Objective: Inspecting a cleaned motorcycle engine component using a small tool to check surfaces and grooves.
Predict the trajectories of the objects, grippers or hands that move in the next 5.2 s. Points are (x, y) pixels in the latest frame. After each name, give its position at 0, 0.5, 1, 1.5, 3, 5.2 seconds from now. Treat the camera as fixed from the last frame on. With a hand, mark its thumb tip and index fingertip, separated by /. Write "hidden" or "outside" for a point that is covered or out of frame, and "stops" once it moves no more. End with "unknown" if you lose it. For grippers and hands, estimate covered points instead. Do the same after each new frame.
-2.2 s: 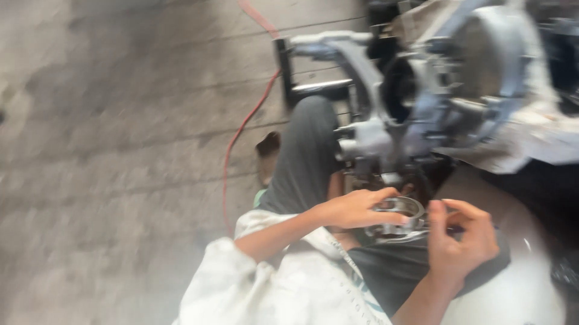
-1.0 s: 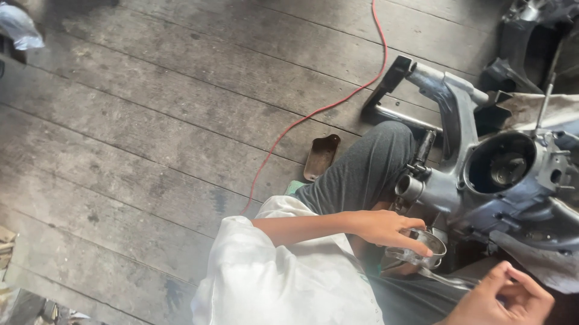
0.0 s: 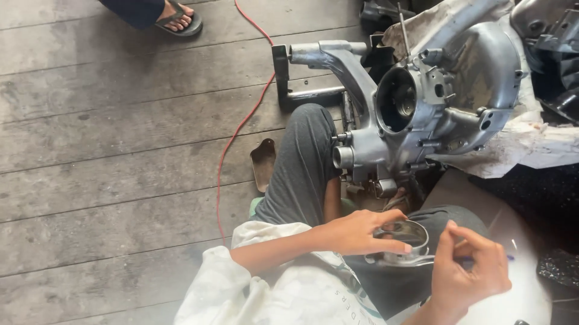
metal clamp bracket with slotted arms: (400, 244) (401, 235) (395, 231) (385, 225) (343, 211) (365, 204)
blue-handled toothbrush: (443, 259) (464, 254) (498, 260) (441, 252) (373, 221) (386, 214)
left hand: (403, 250)/(401, 225) (405, 243)/(405, 218) (402, 239)/(402, 214) (390, 232)/(390, 209) (269, 176)/(285, 179) unknown
right hand: (464, 226)/(472, 231) (485, 220)/(494, 227) (538, 228)/(546, 239) (472, 219)/(476, 228) (356, 213)/(358, 191) (374, 207)/(387, 184)

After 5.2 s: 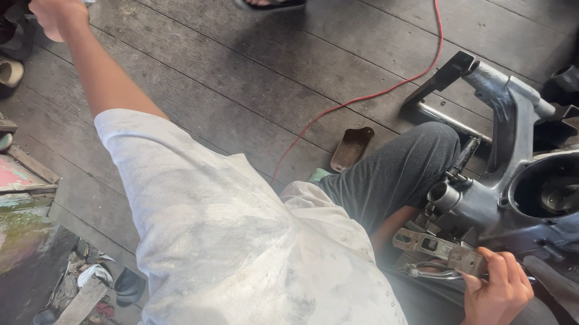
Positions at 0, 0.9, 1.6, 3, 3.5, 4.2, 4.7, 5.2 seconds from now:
metal clamp bracket with slotted arms: (441, 251) (424, 230) (415, 218) (515, 257) (498, 260) (493, 260) (468, 256) (471, 253)
blue-handled toothbrush: (457, 275) (440, 253) (442, 238) (574, 304) (575, 322) outside outside outside
right hand: (451, 260)/(480, 250) (441, 246)/(467, 231) (422, 231)/(444, 201) (551, 285)/(562, 292) (561, 311)/(566, 315) outside (565, 323)/outside (535, 322)/(535, 317)

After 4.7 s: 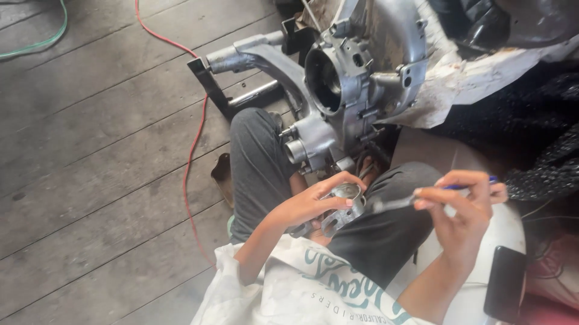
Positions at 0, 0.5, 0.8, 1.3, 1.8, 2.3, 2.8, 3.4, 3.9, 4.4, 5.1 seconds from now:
metal clamp bracket with slotted arms: (340, 209) (336, 211) (340, 216) (340, 216) (339, 214) (339, 216) (344, 220) (342, 218) (347, 220) (348, 221) (360, 219)
blue-handled toothbrush: (430, 194) (405, 211) (426, 204) (434, 203) (416, 207) (388, 214) (392, 211) (422, 203) (402, 214) (388, 223) (437, 218)
left hand: (350, 203)/(360, 188) (349, 206)/(363, 192) (350, 209)/(366, 195) (347, 211)/(364, 197) (347, 207)/(360, 193) (346, 210)/(360, 196) (354, 213)/(369, 198) (348, 214)/(367, 200) (360, 217)/(375, 203) (355, 216)/(371, 203) (365, 215)/(383, 203)
right hand: (406, 196)/(410, 193) (397, 212)/(394, 209) (406, 211)/(411, 203) (415, 205)/(420, 203) (397, 205)/(403, 206) (380, 208)/(384, 209) (372, 213)/(376, 215) (406, 197)/(407, 201) (384, 209)/(399, 204) (376, 218)/(389, 210) (429, 203)/(450, 204)

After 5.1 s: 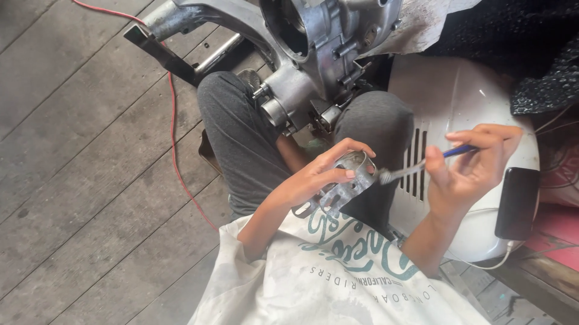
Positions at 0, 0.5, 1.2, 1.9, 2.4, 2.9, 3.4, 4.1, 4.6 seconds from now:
metal clamp bracket with slotted arms: (348, 181) (372, 177) (377, 176) (376, 179) (378, 180) (377, 181) stops
blue-handled toothbrush: (432, 161) (438, 170) (472, 160) (469, 162) (461, 158) (459, 172) (434, 169) (456, 164) (468, 167)
left hand: (352, 177)/(371, 156) (380, 171)/(392, 148) (389, 174)/(401, 149) (385, 178)/(401, 156) (386, 180)/(402, 159) (386, 181)/(402, 160) (383, 175)/(401, 155) (386, 180)/(405, 157) (382, 180)/(405, 157)
right hand: (422, 146)/(446, 141) (434, 150)/(458, 148) (478, 148)/(491, 148) (479, 146)/(488, 146) (469, 143)/(472, 141) (468, 151)/(466, 149) (428, 163)/(431, 159) (460, 148)/(460, 148) (465, 153)/(475, 153)

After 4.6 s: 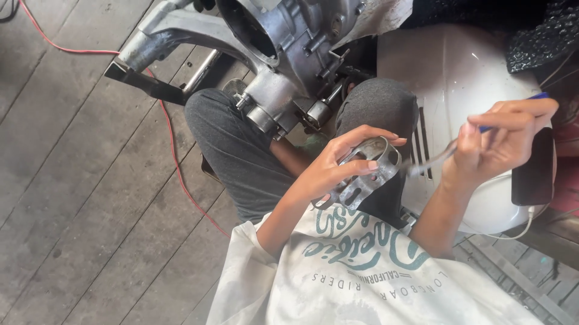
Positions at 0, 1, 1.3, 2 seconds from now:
metal clamp bracket with slotted arms: (366, 172) (368, 175) (367, 181) (368, 190)
blue-handled toothbrush: (466, 138) (425, 134) (439, 136) (421, 160)
left hand: (374, 168)/(395, 139) (377, 174)/(391, 141) (379, 176)/(394, 143) (379, 191)/(398, 159)
right hand: (460, 124)/(470, 121) (419, 127)/(431, 116) (439, 108)/(452, 108) (427, 137)/(465, 120)

